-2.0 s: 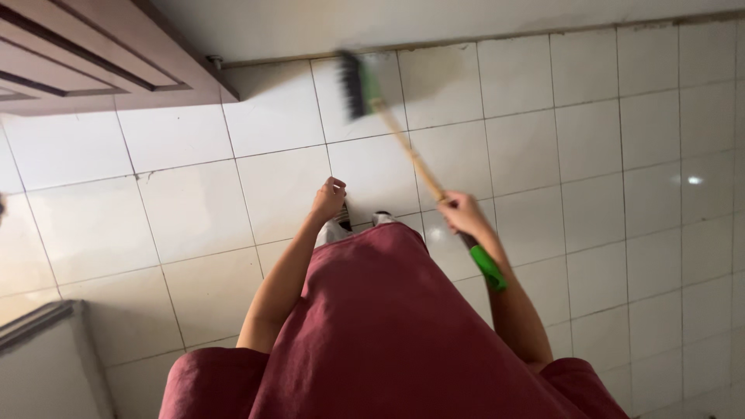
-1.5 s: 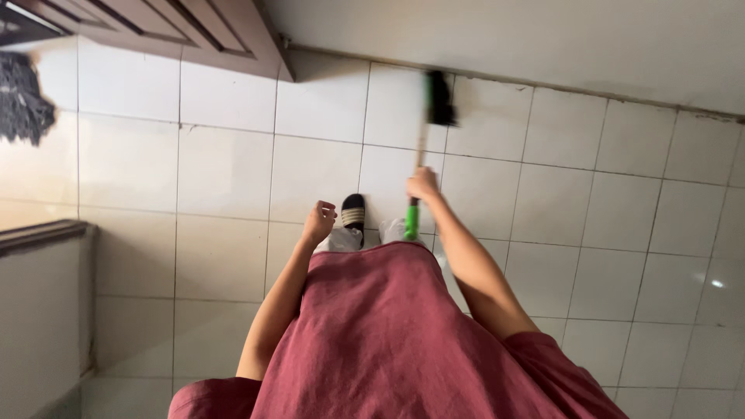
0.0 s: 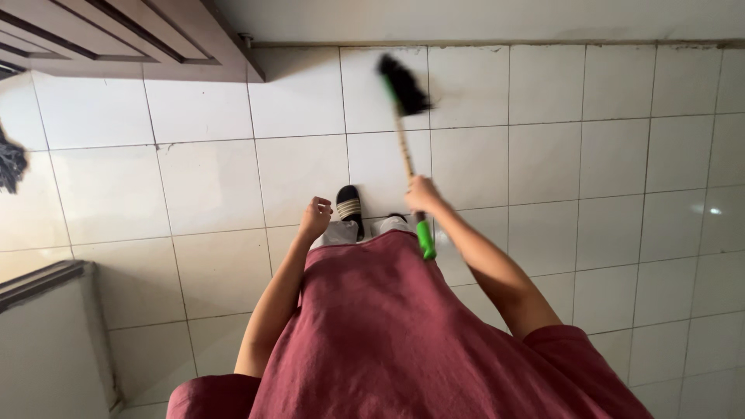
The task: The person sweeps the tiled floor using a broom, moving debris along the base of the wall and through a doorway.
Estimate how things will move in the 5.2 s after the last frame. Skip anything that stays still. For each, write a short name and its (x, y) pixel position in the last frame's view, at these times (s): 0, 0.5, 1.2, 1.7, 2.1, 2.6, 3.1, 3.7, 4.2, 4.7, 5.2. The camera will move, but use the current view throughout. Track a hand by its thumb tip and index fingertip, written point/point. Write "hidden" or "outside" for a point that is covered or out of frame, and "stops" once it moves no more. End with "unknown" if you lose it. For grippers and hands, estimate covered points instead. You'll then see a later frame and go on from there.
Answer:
green broom with black bristles and wooden handle: (409, 161) (383, 178) (489, 206) (406, 230) (478, 239) (327, 315) outside outside (194, 344) (257, 358) (188, 305)
left hand: (330, 204)/(330, 201) (363, 197)/(362, 193) (390, 250)/(388, 246) (390, 272)/(390, 268) (371, 296)/(369, 290) (302, 356)/(300, 350) (295, 385)/(287, 385) (267, 404)/(260, 407) (225, 301)/(209, 304) (268, 316)/(260, 320) (217, 269)/(206, 266)
right hand: (410, 192)/(409, 191) (416, 208)/(408, 200) (484, 238)/(480, 234) (439, 256)/(431, 246) (475, 279)/(474, 275) (345, 335)/(344, 331) outside/(276, 407) outside (182, 397)/(199, 382) (187, 331)/(212, 333) (187, 351)/(207, 331)

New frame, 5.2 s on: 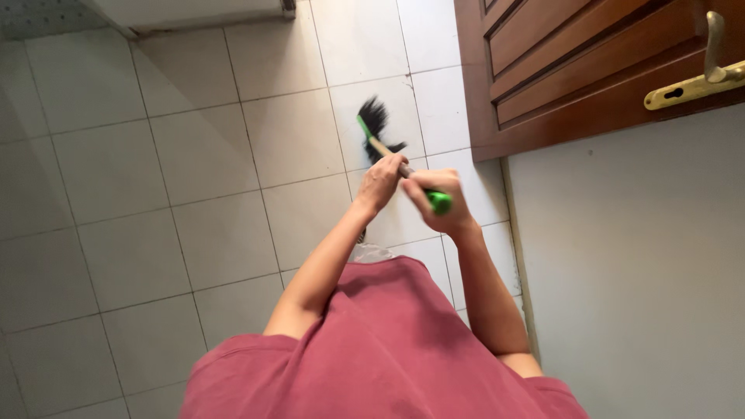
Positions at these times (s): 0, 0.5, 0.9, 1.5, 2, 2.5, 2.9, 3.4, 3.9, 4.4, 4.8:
green broom with black bristles and wooden handle: (396, 163) (336, 215) (387, 189) (296, 241) (300, 148) (224, 117) (277, 38) (210, 58) (317, 96) (310, 239) (332, 237)
left hand: (399, 172)/(402, 163) (347, 215)/(342, 212) (389, 192)/(394, 185) (314, 236)/(317, 230) (314, 157)/(321, 148) (247, 138)/(254, 131) (298, 79)/(305, 66) (229, 87)/(238, 81) (327, 125)/(332, 125) (310, 260)/(314, 258) (288, 249)/(295, 246)
right hand: (402, 186)/(417, 200) (381, 197)/(387, 217) (390, 223)/(405, 233) (308, 240)/(324, 251) (284, 174)/(301, 186) (217, 101)/(229, 116) (199, 26)/(213, 50) (232, 51)/(230, 72) (246, 149)/(252, 143) (291, 274)/(298, 266) (305, 265)/(321, 258)

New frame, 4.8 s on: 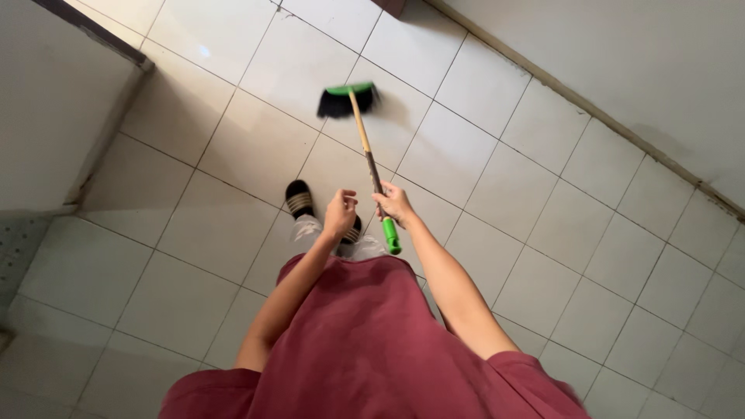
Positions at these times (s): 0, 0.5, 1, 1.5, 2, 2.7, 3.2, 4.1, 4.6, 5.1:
green broom with black bristles and wooden handle: (369, 157) (366, 203) (330, 184) (304, 190) (311, 238) (319, 201) (326, 117) (335, 110) (152, 12) (269, 38)
left hand: (350, 200)/(352, 194) (345, 219)/(348, 216) (288, 228)/(293, 226) (280, 243)/(285, 241) (271, 237)/(277, 236) (255, 222)/(262, 221) (269, 176)/(275, 176) (250, 126)/(256, 128) (170, 75)/(179, 78) (198, 60)/(206, 65)
right hand: (374, 195)/(379, 182) (377, 244)/(375, 238) (334, 241)/(342, 236) (301, 237)/(304, 232) (315, 303)/(323, 285) (319, 260)/(330, 248) (329, 165)/(337, 157) (308, 161)/(315, 169) (170, 70)/(174, 79) (237, 88)/(244, 92)

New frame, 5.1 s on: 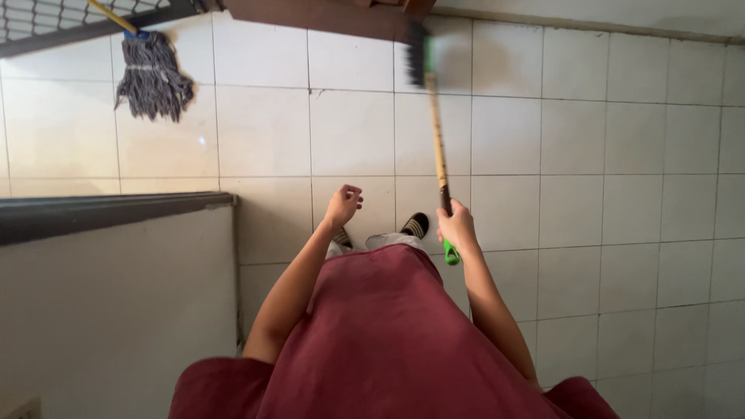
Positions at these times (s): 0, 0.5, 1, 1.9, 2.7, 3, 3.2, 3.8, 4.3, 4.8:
green broom with black bristles and wooden handle: (440, 157) (355, 136) (330, 148) (307, 102) (281, 82) (280, 108) (260, 147) (341, 102) (214, 178) (166, 131)
left hand: (356, 194)/(358, 193) (319, 214)/(323, 211) (327, 201)/(330, 200) (292, 184)/(295, 181) (303, 180)/(306, 177) (309, 190)/(312, 186) (317, 191)/(319, 187) (307, 185)/(311, 183) (262, 219)/(266, 216) (251, 186)/(255, 182)
right hand: (436, 209)/(437, 208) (352, 183)/(360, 182) (369, 204)/(367, 193) (303, 143)/(303, 150) (327, 126)/(325, 122) (313, 147)/(314, 128) (309, 170)/(307, 167) (363, 161)/(364, 149) (247, 212)/(251, 216) (246, 159)/(227, 139)

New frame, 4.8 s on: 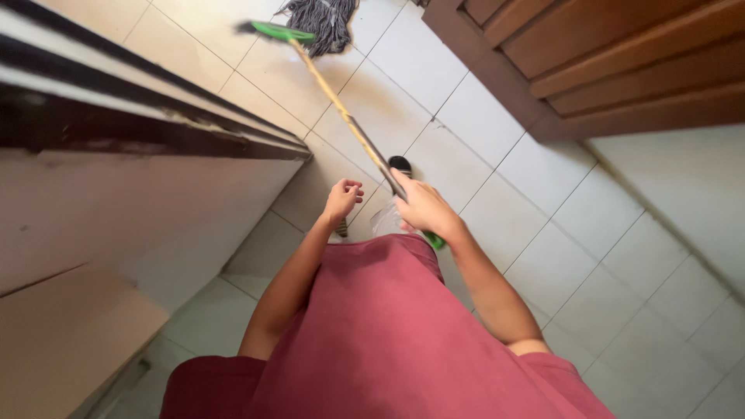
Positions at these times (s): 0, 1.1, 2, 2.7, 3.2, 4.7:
green broom with black bristles and wooden handle: (357, 132) (390, 80) outside outside outside outside
left hand: (355, 187)/(358, 186) (390, 130)/(392, 127) (299, 57)/(302, 56) outside (276, 4)/(278, 0) outside
right hand: (400, 201)/(394, 169) (445, 102)/(436, 101) (340, 9)/(335, 8) outside outside outside

